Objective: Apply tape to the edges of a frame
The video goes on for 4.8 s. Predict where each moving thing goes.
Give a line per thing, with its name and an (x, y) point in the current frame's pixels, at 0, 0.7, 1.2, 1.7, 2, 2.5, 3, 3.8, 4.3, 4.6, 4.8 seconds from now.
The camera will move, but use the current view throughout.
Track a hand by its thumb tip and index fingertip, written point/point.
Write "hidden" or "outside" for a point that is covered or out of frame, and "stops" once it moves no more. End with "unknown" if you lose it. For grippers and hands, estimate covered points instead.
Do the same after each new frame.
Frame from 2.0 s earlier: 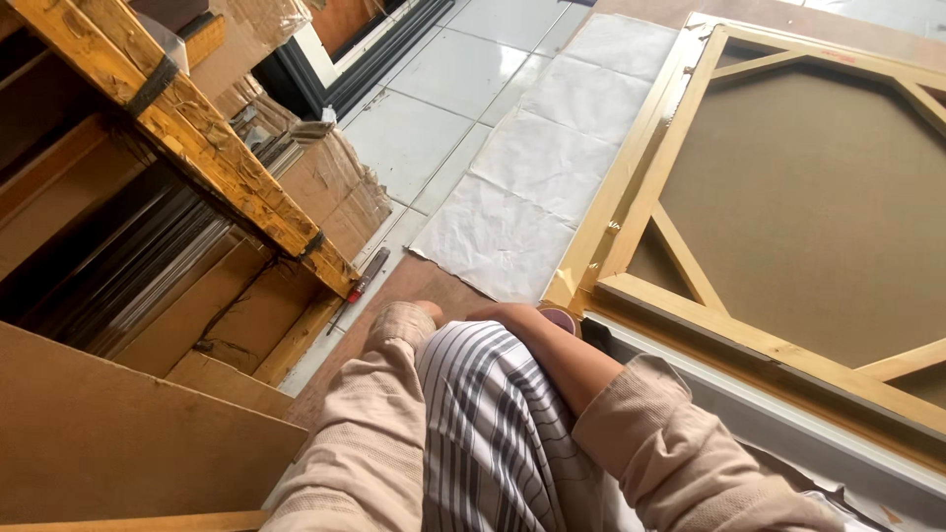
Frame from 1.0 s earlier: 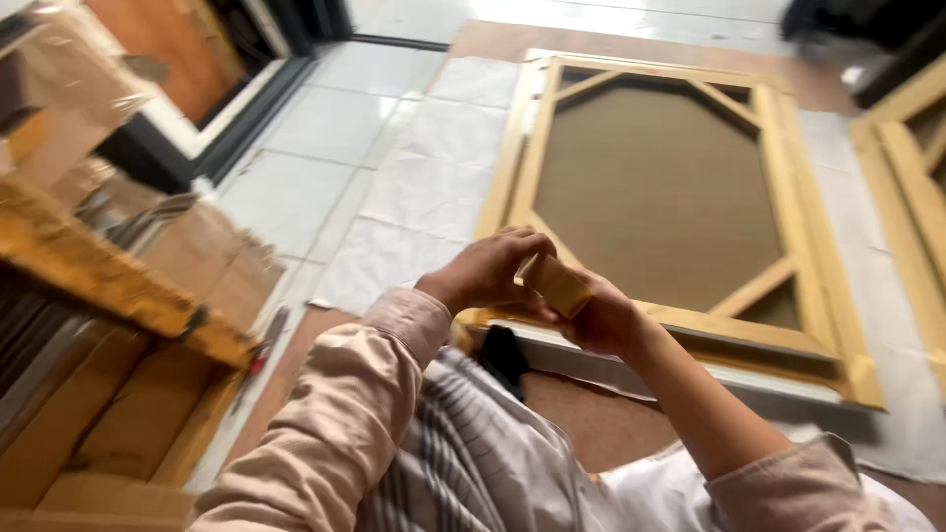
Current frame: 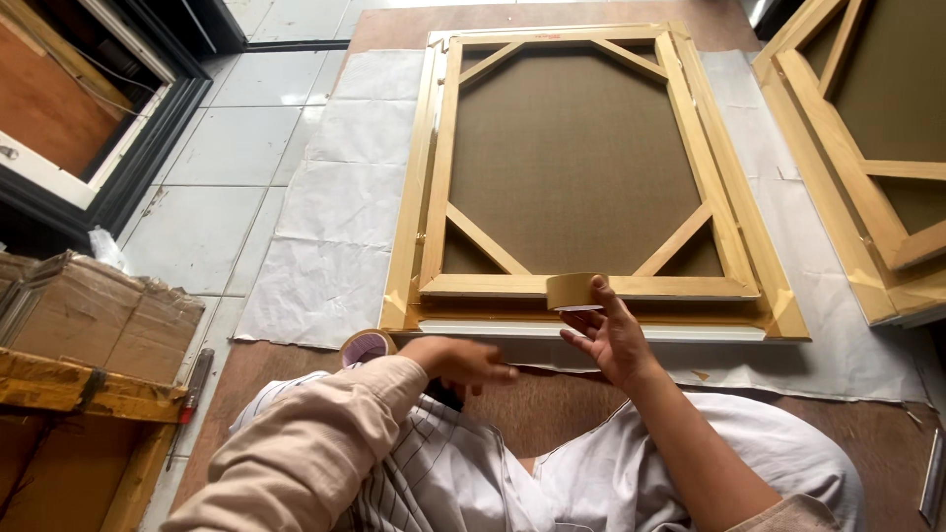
roll of tan tape: (575, 294) (450, 305) (357, 303) (365, 327) (358, 300) (360, 307) (357, 312) (358, 312) (353, 311) (351, 317) (354, 319)
left hand: (522, 375)/(499, 367) (449, 316)/(461, 281) (385, 291)/(371, 282) (389, 325)/(364, 324) (397, 294)/(374, 286) (402, 301)/(380, 280) (403, 308)/(382, 283) (403, 305)/(383, 283) (398, 307)/(379, 285) (393, 313)/(378, 288) (392, 315)/(378, 289)
right hand: (600, 276)/(588, 289) (654, 263)/(658, 266) (755, 303)/(771, 299) (763, 314)/(768, 319) (775, 303)/(814, 293) (768, 314)/(776, 324) (768, 315)/(774, 325) (775, 324)/(810, 323) (786, 302)/(813, 298) (566, 318)/(571, 307) (470, 370)/(467, 342)

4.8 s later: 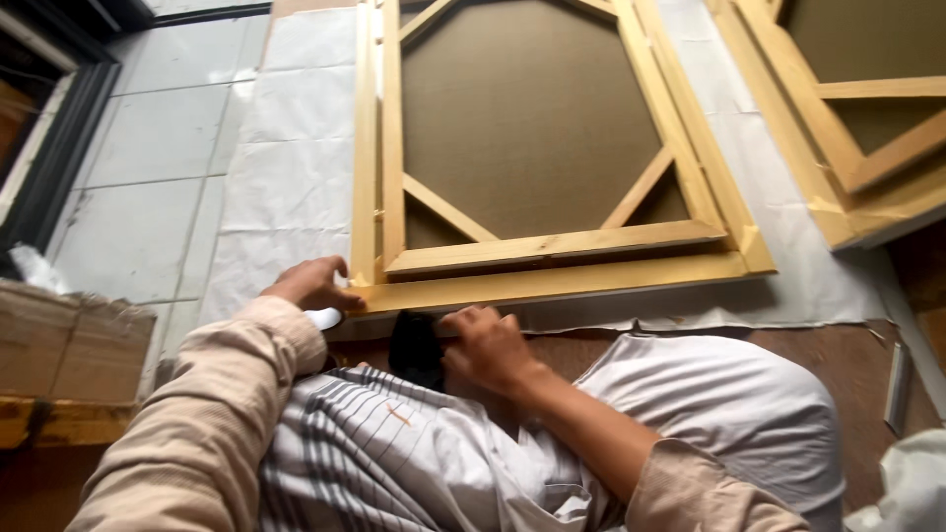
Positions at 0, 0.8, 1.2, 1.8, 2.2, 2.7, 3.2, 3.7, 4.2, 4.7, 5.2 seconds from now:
black cloth: (415, 349) (481, 310) (550, 268) (467, 289) (584, 278) (722, 265) (757, 271) (729, 280) (763, 266) (483, 287) (361, 295)
right hand: (451, 352)/(444, 323) (485, 312)/(477, 293) (541, 297)/(533, 276) (460, 321)/(445, 294) (703, 306)/(706, 303) (681, 279)/(686, 250) (724, 295)/(731, 256) (679, 299)/(745, 262) (747, 260)/(758, 244) (507, 307)/(477, 273) (385, 315)/(355, 292)

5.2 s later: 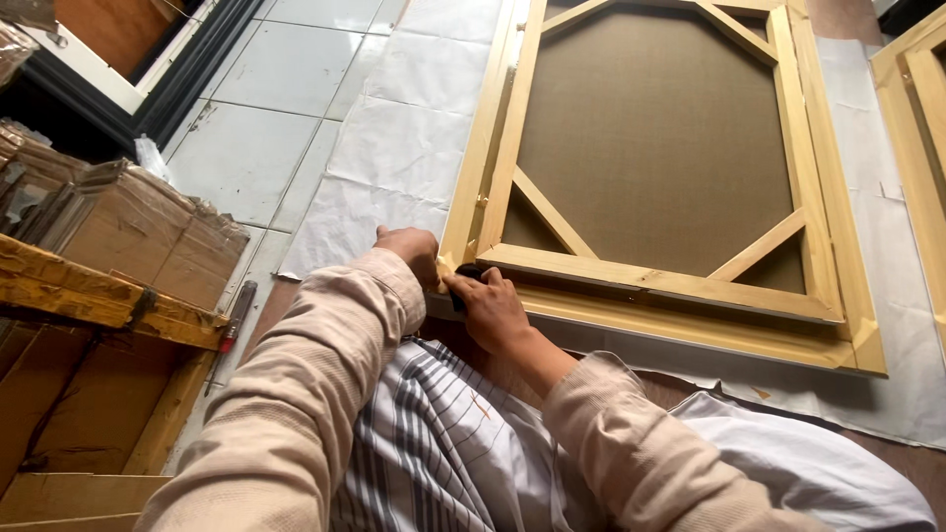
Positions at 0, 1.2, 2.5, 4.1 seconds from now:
black cloth: (466, 285) (480, 291) (879, 407) (879, 407)
left hand: (439, 284)/(433, 270) (440, 283)/(430, 263) (753, 328)/(682, 313) unknown
right hand: (469, 307)/(447, 276) (473, 308)/(458, 276) (643, 231)/(645, 236) (712, 234)/(725, 248)

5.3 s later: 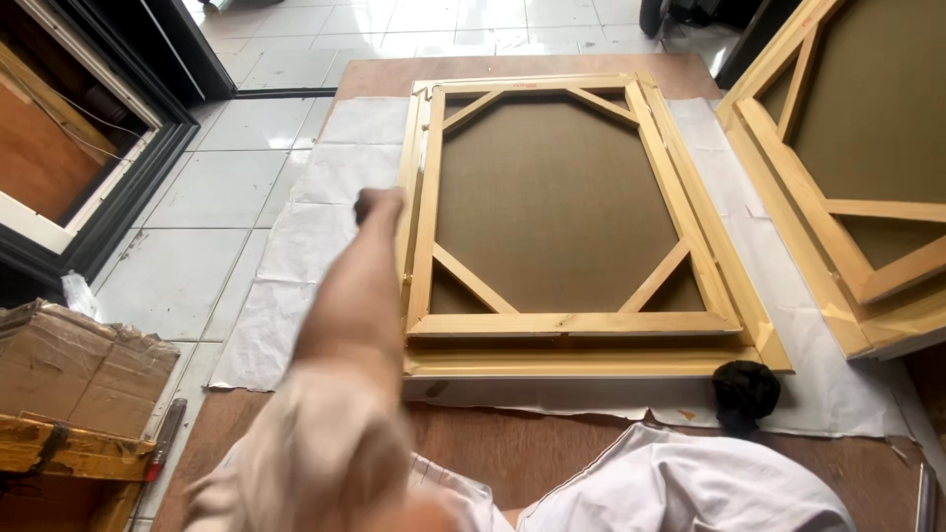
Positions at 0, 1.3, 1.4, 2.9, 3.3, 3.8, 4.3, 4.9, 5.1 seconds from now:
roll of tan tape: hidden (336, 367) (335, 367) (343, 379) (356, 366) (360, 364) (355, 366) (349, 355) (375, 338)
black cloth: (745, 393) (665, 350) (630, 372) (469, 465) stops
left hand: (396, 209)/(385, 211) (353, 383)/(343, 372) (369, 377)/(352, 362) (370, 372)/(366, 358) (382, 358)/(385, 347) (385, 354)/(392, 348) (382, 356)/(390, 348) (367, 348)/(377, 331) (364, 342)/(378, 317)
right hand: (407, 327)/(394, 351) (669, 346)/(672, 328) (626, 366)/(622, 350) (449, 408)/(450, 408) (408, 358)/(406, 345) (409, 359)/(410, 351) (406, 365)/(403, 357) (406, 404)/(402, 391) (490, 403)/(494, 400)

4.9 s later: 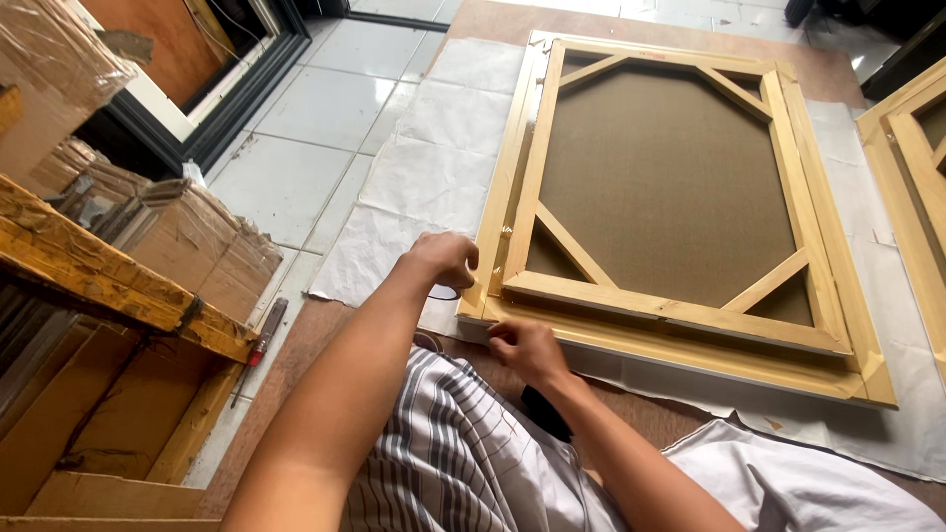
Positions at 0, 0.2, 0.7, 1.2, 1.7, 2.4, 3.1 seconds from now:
roll of tan tape: (446, 284) (479, 271) (617, 392) (609, 393) stops
wooden frame with canvas: (659, 179) (659, 179) (659, 179) (659, 179) (659, 179) (670, 176) (790, 107)
left hand: (467, 280)/(475, 266) (472, 273)/(484, 252) (605, 408)/(607, 397) (634, 374)/(615, 347) (487, 273)/(456, 274) (498, 245)/(486, 255) outside
right hand: (497, 340)/(492, 327) (579, 356)/(580, 354) (676, 418)/(674, 408) (677, 350)/(679, 358) (651, 375)/(667, 318) (650, 353)/(673, 299) (712, 222)/(811, 135)

